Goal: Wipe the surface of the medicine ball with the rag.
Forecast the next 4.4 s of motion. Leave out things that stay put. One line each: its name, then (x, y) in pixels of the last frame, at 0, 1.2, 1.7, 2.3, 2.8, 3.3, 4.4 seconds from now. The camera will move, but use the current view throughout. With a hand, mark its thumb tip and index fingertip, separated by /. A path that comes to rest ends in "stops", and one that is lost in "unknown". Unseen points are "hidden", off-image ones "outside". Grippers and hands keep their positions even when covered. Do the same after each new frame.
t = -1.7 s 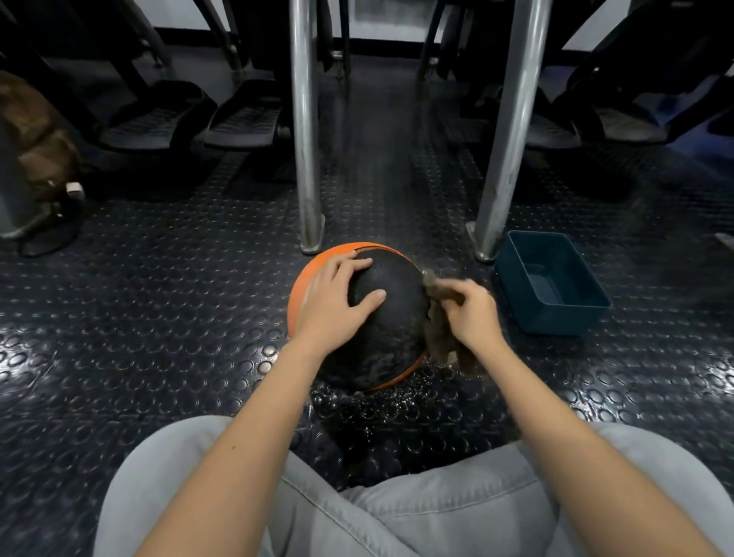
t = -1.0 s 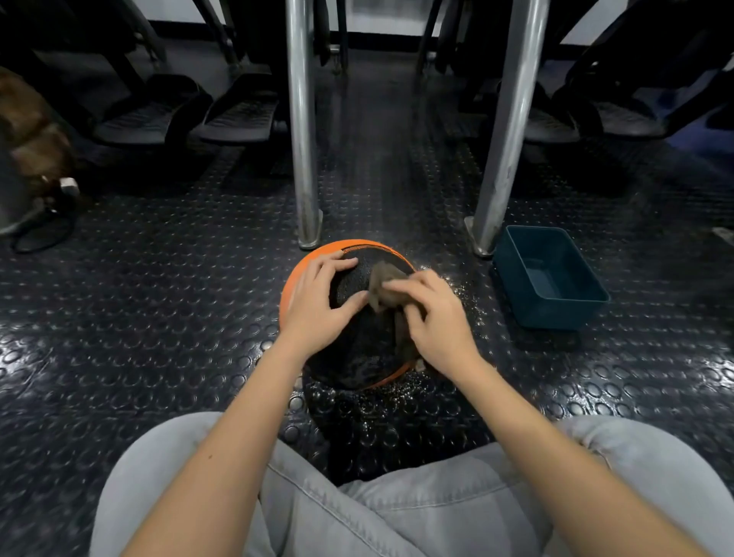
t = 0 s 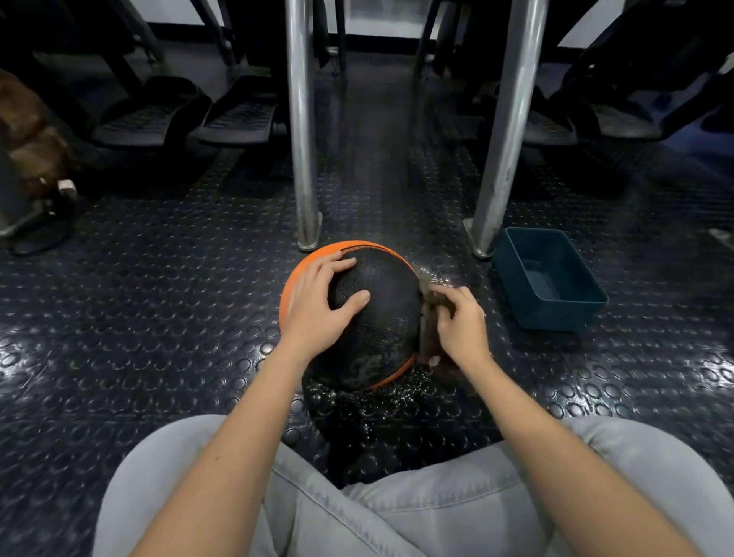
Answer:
orange and black medicine ball: (353, 315) (355, 317) (355, 319) (353, 315) (353, 315) (330, 312) (342, 320)
dark olive-brown rag: (432, 323) (445, 338) (439, 312) (414, 307) (433, 335) (376, 324) (414, 320)
left hand: (364, 289)/(354, 257) (370, 297)/(359, 263) (368, 300)/(358, 266) (369, 292)/(357, 260) (364, 286)/(357, 262) (345, 274)/(336, 254) (369, 282)/(361, 271)
right hand: (446, 311)/(430, 291) (456, 319)/(439, 300) (450, 298)/(435, 279) (434, 303)/(415, 284) (445, 314)/(432, 296) (397, 327)/(376, 308) (428, 327)/(409, 305)

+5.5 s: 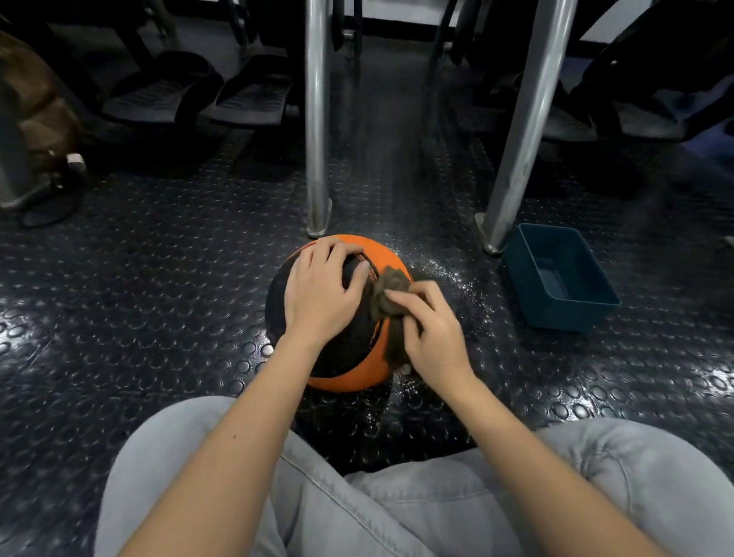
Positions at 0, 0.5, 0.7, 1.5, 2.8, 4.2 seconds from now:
dark olive-brown rag: (392, 306) (415, 321) (411, 304) (376, 336) (398, 290) (374, 306)
left hand: (363, 260)/(356, 251) (350, 256)/(345, 245) (354, 258)/(349, 248) (345, 244)/(342, 237) stops
right hand: (412, 311)/(390, 292) (433, 319)/(414, 302) (425, 293)/(407, 271) (398, 347)/(376, 332) (421, 288)/(397, 267) (394, 310)/(381, 289)

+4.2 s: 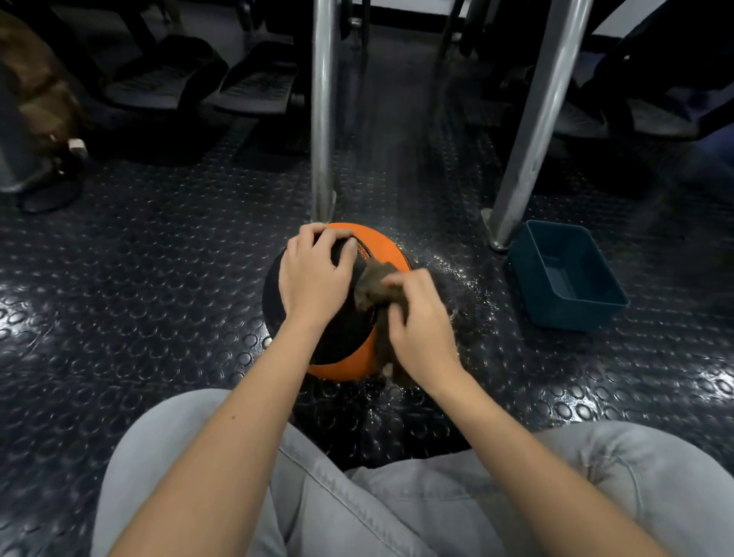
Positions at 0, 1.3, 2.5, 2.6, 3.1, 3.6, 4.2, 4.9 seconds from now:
orange and black medicine ball: (338, 302) (338, 306) (359, 316) stops
dark olive-brown rag: (380, 301) (419, 325) (430, 268) (375, 277) (402, 267) (423, 272) (440, 284) (381, 259)
left hand: (348, 239)/(348, 235) (321, 241)/(287, 238) (405, 305)/(369, 238) (403, 306)/(369, 241) (410, 317)/(376, 240) (392, 311)/(363, 238) (404, 326)/(376, 243) (400, 314)/(367, 236)
right hand: (400, 305)/(386, 284) (418, 303)/(412, 294) (456, 263)/(433, 242) (413, 276)/(381, 263) (437, 280)/(408, 267) (445, 270)/(419, 255) (449, 266)/(428, 249) (405, 271)/(376, 262)

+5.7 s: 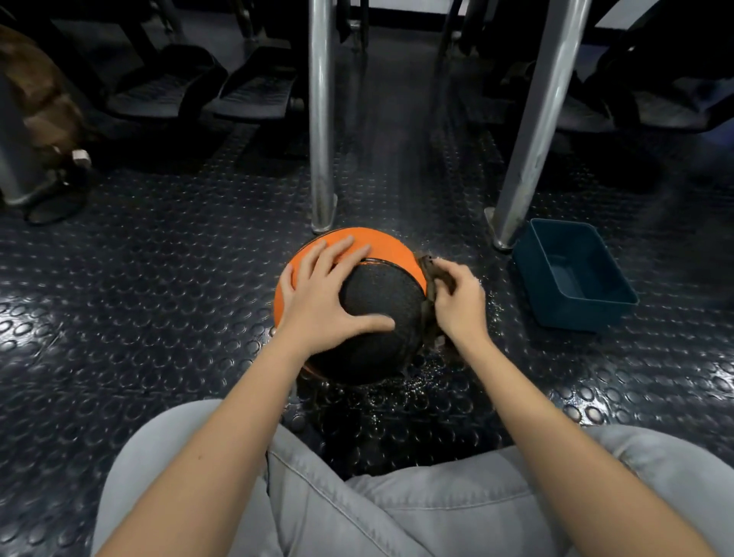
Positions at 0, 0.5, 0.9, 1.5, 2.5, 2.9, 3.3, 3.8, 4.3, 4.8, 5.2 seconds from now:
orange and black medicine ball: (352, 306) (350, 300) (347, 300) (342, 301) (339, 299) stops
dark olive-brown rag: (431, 299) (429, 307) (425, 305) (404, 270) (404, 303) (414, 315) (419, 319) (420, 313) (395, 326) (406, 312) (399, 298)
left hand: (395, 316)/(374, 243) (392, 307)/(361, 233) (389, 307)/(355, 234) (386, 306)/(348, 234) (374, 292)/(344, 227) (373, 281)/(336, 223) (381, 283)/(343, 224) (369, 282)/(335, 225) (372, 272)/(334, 222) stops
right hand: (444, 282)/(432, 263) (445, 289)/(433, 271) (446, 291)/(429, 273) (428, 264)/(411, 239) (423, 303)/(408, 279) (428, 312)/(418, 292) (436, 311)/(424, 292) (429, 305)/(421, 287) (408, 308)/(398, 289) (419, 299)/(410, 281) (415, 278)/(403, 260)

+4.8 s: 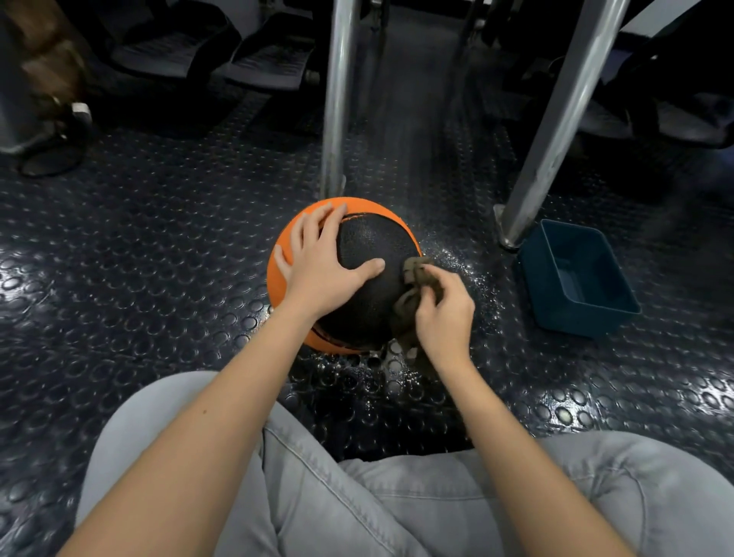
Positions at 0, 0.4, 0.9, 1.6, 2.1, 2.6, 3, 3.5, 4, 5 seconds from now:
dark olive-brown rag: (412, 301) (407, 285) (407, 282) (395, 344) (380, 353) (425, 321) (429, 323) (433, 322) (426, 320) (410, 271)
left hand: (380, 256)/(345, 202) (380, 258)/(345, 200) (393, 259)/(359, 201) (385, 253)/(352, 198) (375, 250)/(341, 198) (377, 252)/(343, 197) (386, 259)/(355, 199) (390, 262)/(359, 201) (337, 229)/(337, 199) (326, 230)/(332, 200)
right hand: (427, 288)/(419, 269) (425, 266)/(414, 248) (425, 265)/(414, 247) (414, 342)/(401, 323) (396, 348)/(382, 329) (442, 296)/(439, 279) (438, 302)/(430, 281) (450, 303)/(438, 280) (447, 301)/(437, 279) (427, 266)/(419, 238)

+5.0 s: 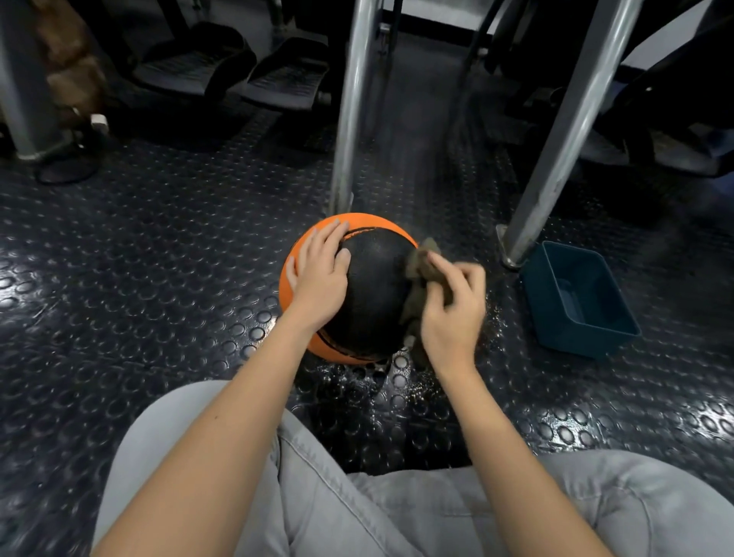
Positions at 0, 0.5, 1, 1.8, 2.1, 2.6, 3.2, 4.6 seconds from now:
orange and black medicine ball: (354, 288) (361, 290) (357, 289) (366, 290) (362, 289) (362, 287) (430, 310) (413, 318)
dark olive-brown rag: (421, 287) (427, 290) (444, 290) (445, 322) (425, 287) (433, 328) (499, 280) (464, 264)
left hand: (340, 245)/(346, 216) (356, 249)/(366, 220) (361, 243)/(360, 223) (389, 257)/(373, 226) (385, 258)/(371, 226) (309, 234)/(304, 265) (362, 283)/(391, 325) (417, 284)/(409, 243)
right hand: (437, 283)/(430, 256) (443, 277)/(435, 251) (454, 266)/(450, 243) (460, 298)/(449, 276) (443, 279)/(427, 255) (438, 309)/(429, 292) (514, 274)/(492, 254) (486, 268)/(456, 252)

